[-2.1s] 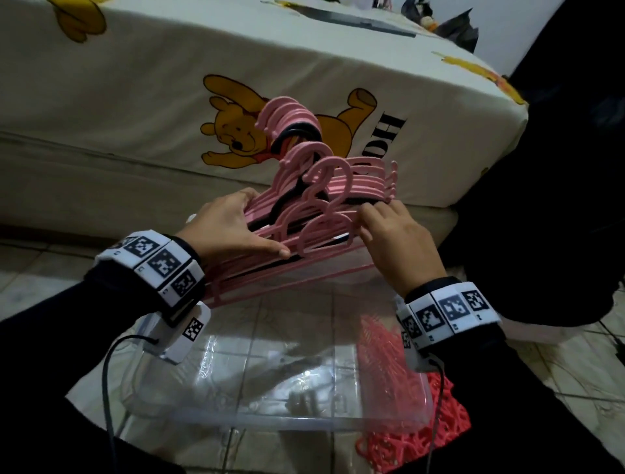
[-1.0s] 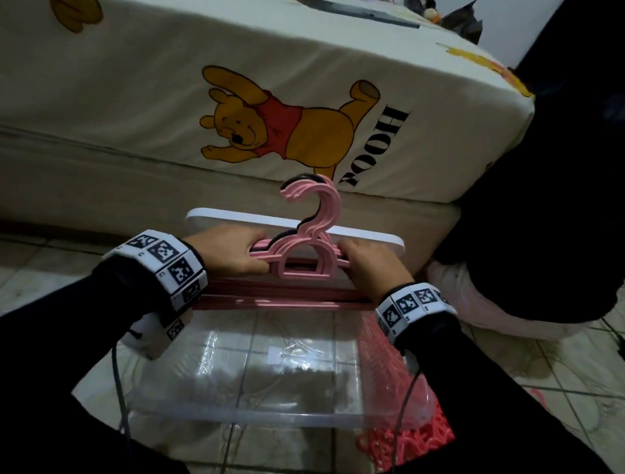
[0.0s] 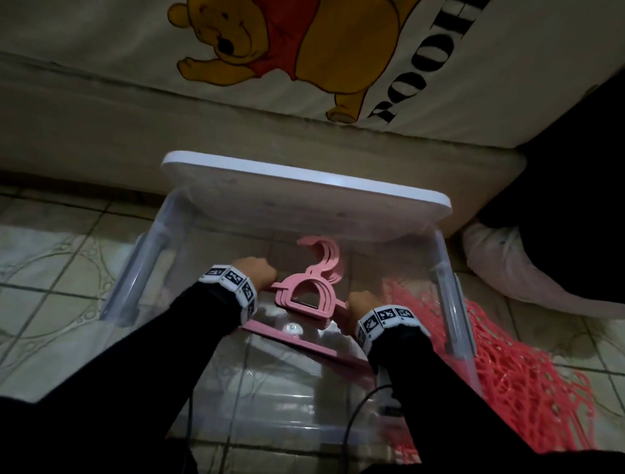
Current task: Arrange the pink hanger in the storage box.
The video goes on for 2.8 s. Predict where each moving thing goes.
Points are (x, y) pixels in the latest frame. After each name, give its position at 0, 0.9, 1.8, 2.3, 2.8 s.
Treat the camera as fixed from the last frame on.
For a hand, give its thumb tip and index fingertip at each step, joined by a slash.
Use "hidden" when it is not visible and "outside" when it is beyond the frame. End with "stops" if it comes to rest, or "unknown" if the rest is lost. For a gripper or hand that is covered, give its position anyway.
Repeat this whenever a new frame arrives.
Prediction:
stack of pink and black hangers: (308, 298) (305, 312) stops
left hand: (263, 280)/(268, 277) (265, 291)/(271, 285) (275, 288)/(276, 285) (276, 294)/(280, 290) (308, 252)/(307, 243)
right hand: (339, 317)/(348, 320) (342, 333)/(345, 338) (341, 327)/(342, 331) (341, 334)/(340, 332) (324, 279)/(342, 274)

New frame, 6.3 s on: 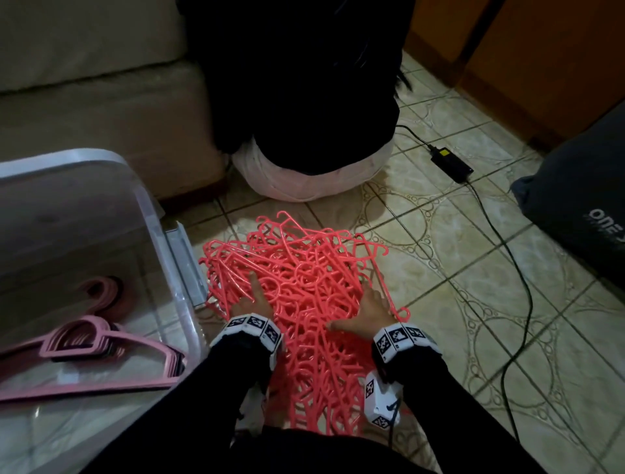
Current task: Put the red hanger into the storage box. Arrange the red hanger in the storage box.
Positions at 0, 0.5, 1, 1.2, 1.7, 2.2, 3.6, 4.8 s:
tangled bunch of red hangers: (308, 298) (308, 295) (311, 299) (311, 292) (319, 283) (375, 178) outside outside
right hand: (326, 326)/(368, 280) (323, 298)/(366, 281) (324, 330)/(368, 292) (327, 329)/(364, 290) (341, 325)/(375, 287) (394, 236)/(448, 172) outside (31, 190)/(24, 202)

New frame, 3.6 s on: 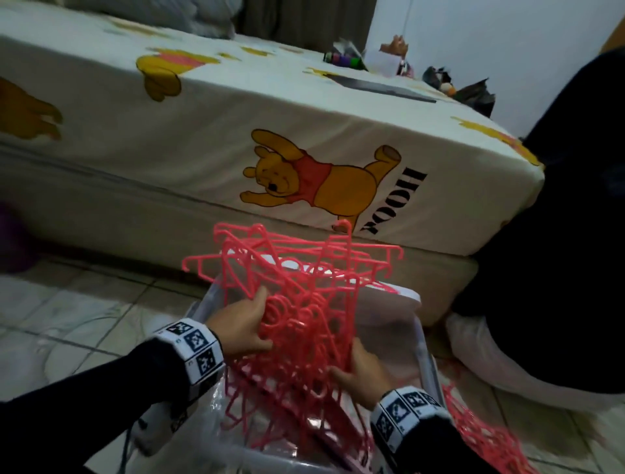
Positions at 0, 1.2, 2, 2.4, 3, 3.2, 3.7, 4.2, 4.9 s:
tangled bunch of red hangers: (298, 327) (296, 346) (292, 375) (289, 389) (285, 393) stops
red plastic hanger: hidden hidden hidden (313, 313) (322, 296) (318, 301) (326, 302) (313, 300) (305, 302)
red plastic hanger: hidden hidden hidden hidden hidden hidden (355, 367) (343, 361) (330, 363)
left hand: (277, 341)/(269, 305) (265, 369)/(283, 333) (262, 333)/(276, 333) (290, 331)/(311, 320) (306, 299)/(304, 280) (300, 291)/(301, 277) (303, 313)/(300, 294) (298, 299)/(297, 299) (290, 301)/(286, 300)
right hand: (323, 368)/(338, 343) (392, 302)/(380, 304) (392, 375)/(389, 369) (325, 321)/(330, 295) (343, 288)/(346, 291) (360, 284)/(360, 286) (370, 296)/(371, 299) (334, 335)/(337, 331) (326, 346)/(321, 346)

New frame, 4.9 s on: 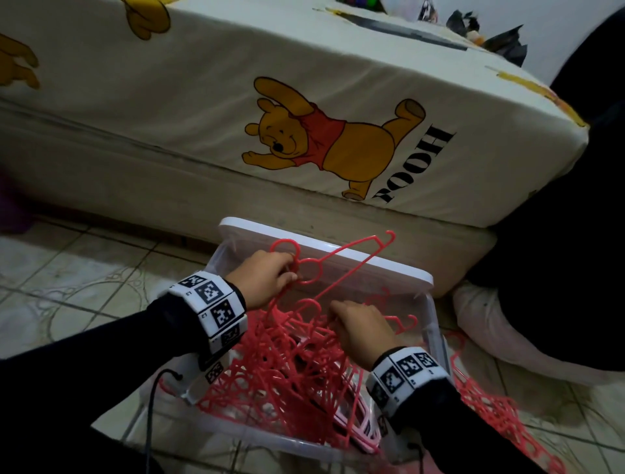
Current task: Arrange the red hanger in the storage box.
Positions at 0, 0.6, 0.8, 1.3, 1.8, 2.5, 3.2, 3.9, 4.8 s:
red plastic hanger: (312, 274) (319, 260) (314, 255) (319, 255) (312, 269) (317, 278) (330, 270) (312, 254) (309, 256)
red plastic hanger: (337, 337) (349, 342) (357, 323) (370, 298) (384, 289) (338, 315) (339, 276) (314, 260) (311, 258)
left hand: (296, 273)/(292, 271) (303, 260)/(304, 261) (297, 257)/(302, 257) (302, 257)/(305, 257) (299, 271)/(294, 276) (302, 284)/(301, 287) (316, 277)/(328, 281) (305, 251)/(307, 261) (301, 252)/(311, 257)
right hand: (333, 319)/(328, 319) (333, 326)/(324, 320) (360, 309)/(354, 304) (382, 285)/(376, 283) (395, 282)/(391, 277) (348, 308)/(336, 303) (347, 265)/(345, 263) (326, 320)/(318, 314) (305, 315)/(318, 324)

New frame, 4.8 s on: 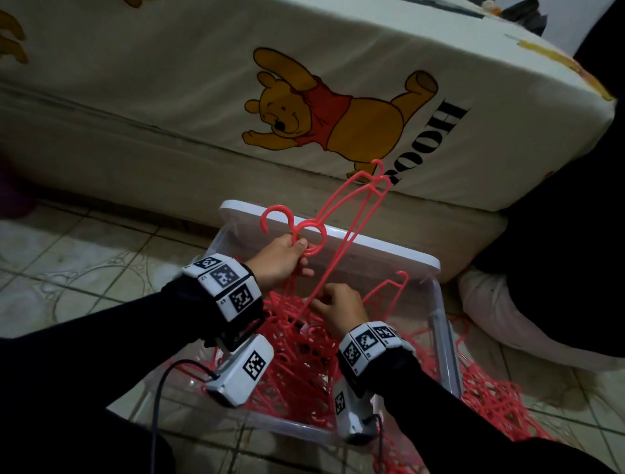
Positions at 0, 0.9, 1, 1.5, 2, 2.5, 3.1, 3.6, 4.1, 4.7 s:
red plastic hanger: (312, 240) (316, 237) (315, 231) (318, 260) (292, 229) (296, 224) (299, 231) (302, 219) (303, 221) (305, 236)
red plastic hanger: (314, 242) (318, 240) (316, 233) (318, 261) (292, 230) (297, 226) (300, 233) (303, 221) (304, 223) (306, 237)
red plastic hanger: hidden hidden hidden hidden hidden (358, 324) (357, 338) (361, 324) (375, 320) (338, 329)
left hand: (305, 236)/(315, 242) (308, 230)/(315, 243) (306, 225)/(306, 235) (313, 246)/(302, 256) (283, 214)/(272, 217) (290, 217)/(277, 226) (291, 226)/(278, 233) (292, 211)/(280, 221) (295, 214)/(283, 223) (296, 227)/(283, 232)
right hand: (309, 300)/(321, 310) (304, 305)/(326, 315) (315, 306)/(333, 313) (355, 263)/(348, 255) (359, 297)/(377, 272) (362, 293)/(349, 293) (371, 332)/(358, 321) (359, 296)/(356, 301) (376, 299)/(389, 290) (336, 327)/(342, 325)

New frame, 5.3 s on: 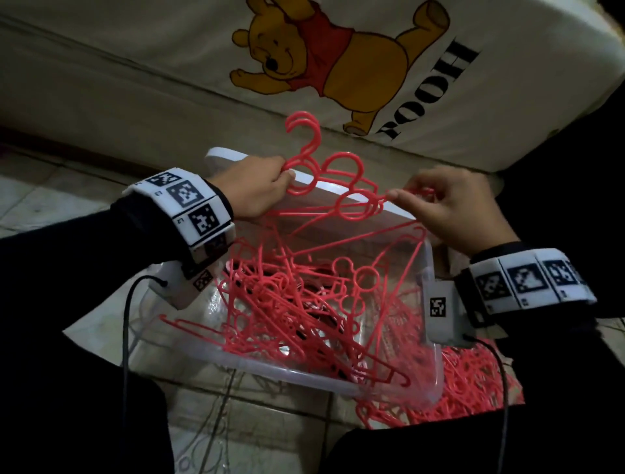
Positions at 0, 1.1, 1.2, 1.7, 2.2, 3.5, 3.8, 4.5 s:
red plastic hanger: (300, 180) (295, 183) (299, 194) (304, 205) (287, 189) (293, 170) (296, 177) (319, 190)
red plastic hanger: (301, 182) (296, 184) (300, 195) (304, 206) (288, 190) (294, 171) (297, 178) (320, 192)
red plastic hanger: (352, 209) (297, 186) (300, 196) (305, 207) (288, 191) (293, 173) (296, 180) (321, 193)
red plastic hanger: (369, 281) (369, 281) (369, 281) (369, 281) (365, 280) (383, 253) (370, 294) (342, 206)
left hand: (293, 168)/(279, 180) (290, 170)/(275, 175) (294, 179)/(281, 181) (300, 186)/(290, 185) (281, 171)/(269, 172) (287, 163)/(275, 169) (289, 170)/(278, 174) (334, 202)/(313, 194)
right hand: (385, 191)/(402, 202) (372, 230)/(379, 208) (352, 226)/(361, 199) (341, 225)/(345, 216) (372, 262)/(366, 253) (381, 236)/(392, 234) (367, 280)/(367, 278) (351, 204)/(353, 201)

